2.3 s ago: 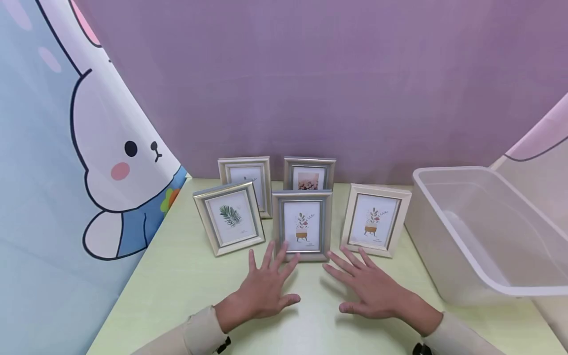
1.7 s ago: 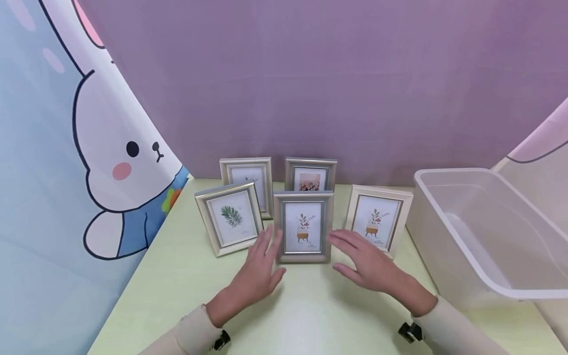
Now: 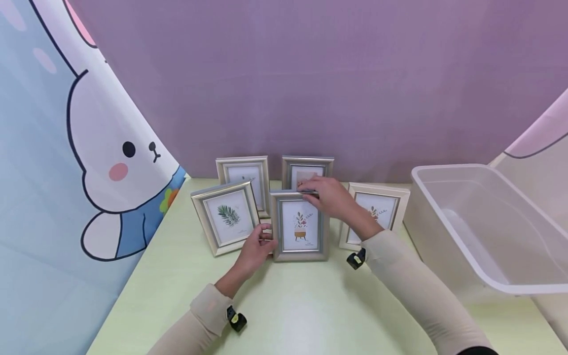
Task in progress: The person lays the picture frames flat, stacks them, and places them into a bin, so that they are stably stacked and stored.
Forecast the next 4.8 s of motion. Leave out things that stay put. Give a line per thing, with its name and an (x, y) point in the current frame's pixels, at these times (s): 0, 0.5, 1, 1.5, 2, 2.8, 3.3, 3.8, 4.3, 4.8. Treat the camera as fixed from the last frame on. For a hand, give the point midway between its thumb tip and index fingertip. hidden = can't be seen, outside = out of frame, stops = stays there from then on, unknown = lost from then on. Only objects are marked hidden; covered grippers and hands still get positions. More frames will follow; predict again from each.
gray picture frame with potted plant print: (300, 226) (300, 225) (301, 220) (302, 224) (303, 231) (301, 239) (305, 239) (307, 236) (311, 235) (310, 240)
left hand: (274, 236) (274, 234) (271, 227) (269, 221) (273, 218) (280, 217) (284, 216) (271, 215) (269, 207) (271, 205)
right hand: (298, 194) (299, 193) (308, 191) (318, 201) (325, 214) (335, 233) (339, 238) (345, 237) (351, 235) (351, 238)

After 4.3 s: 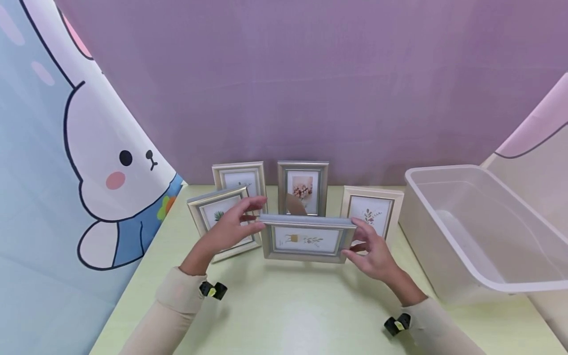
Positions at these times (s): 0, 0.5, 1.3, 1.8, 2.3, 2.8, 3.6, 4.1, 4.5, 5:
gray picture frame with potted plant print: (306, 239) (305, 244) (303, 246) (304, 245) (305, 243) (306, 242) (305, 244) (305, 252) (305, 258) (307, 271)
left hand: (265, 211) (266, 210) (267, 214) (266, 213) (266, 214) (267, 216) (265, 221) (266, 224) (267, 229) (268, 239)

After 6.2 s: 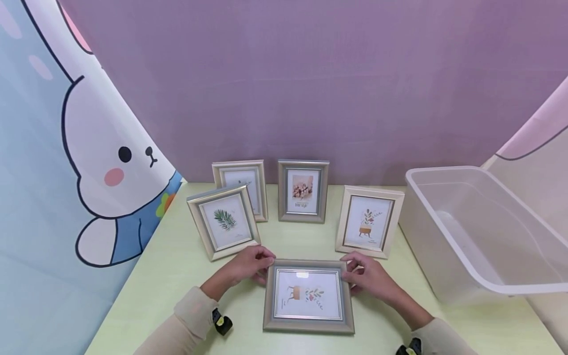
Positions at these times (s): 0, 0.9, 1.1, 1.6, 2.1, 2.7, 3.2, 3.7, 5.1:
left hand: (272, 262) (273, 268) (273, 270) (272, 266) (282, 246) (314, 231) (334, 228) (341, 230) (336, 223)
right hand: (339, 270) (337, 273) (336, 274) (337, 274) (343, 251) (356, 209) (357, 185) (355, 188) (359, 185)

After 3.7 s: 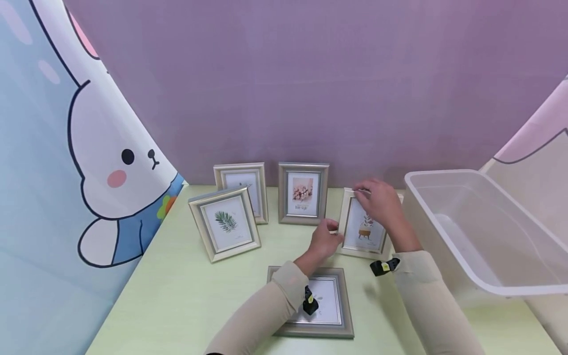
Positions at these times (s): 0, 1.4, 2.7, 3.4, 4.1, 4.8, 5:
cream picture frame with potted plant print: (368, 223) (366, 222) (335, 223) (324, 224) (323, 221) (328, 219) (328, 220)
left hand: (340, 232) (336, 225) (313, 202) (313, 203) (311, 202) (294, 200) (293, 197)
right hand: (354, 190) (359, 187) (359, 199) (358, 214) (358, 213) (365, 213) (367, 214)

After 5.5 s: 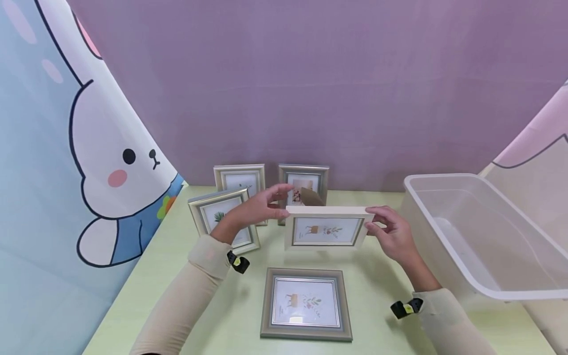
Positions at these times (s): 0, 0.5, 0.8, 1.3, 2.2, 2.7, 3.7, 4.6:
cream picture frame with potted plant print: (326, 230) (323, 234) (323, 235) (324, 232) (324, 231) (322, 236) (312, 266) (309, 286)
left hand: (291, 200) (292, 203) (292, 202) (293, 202) (287, 210) (287, 211) (278, 231) (275, 254)
right hand: (365, 220) (364, 222) (363, 223) (364, 222) (362, 223) (362, 225) (347, 245) (339, 262)

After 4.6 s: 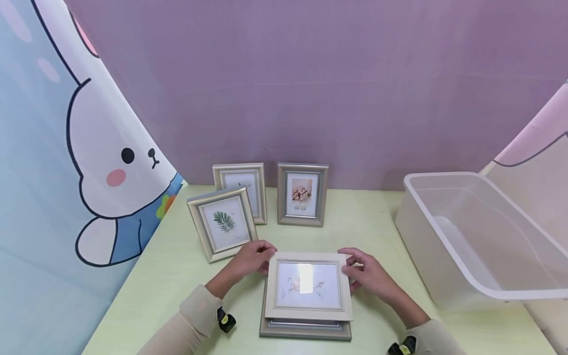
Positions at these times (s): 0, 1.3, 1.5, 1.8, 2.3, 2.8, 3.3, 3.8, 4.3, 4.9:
left hand: (274, 253) (271, 262) (270, 262) (264, 257) (236, 244) (204, 235) (199, 238) (201, 241) (202, 243) (204, 246)
right hand: (339, 262) (333, 271) (332, 271) (332, 264) (325, 234) (294, 207) (264, 195) (247, 191) (237, 189) (236, 190)

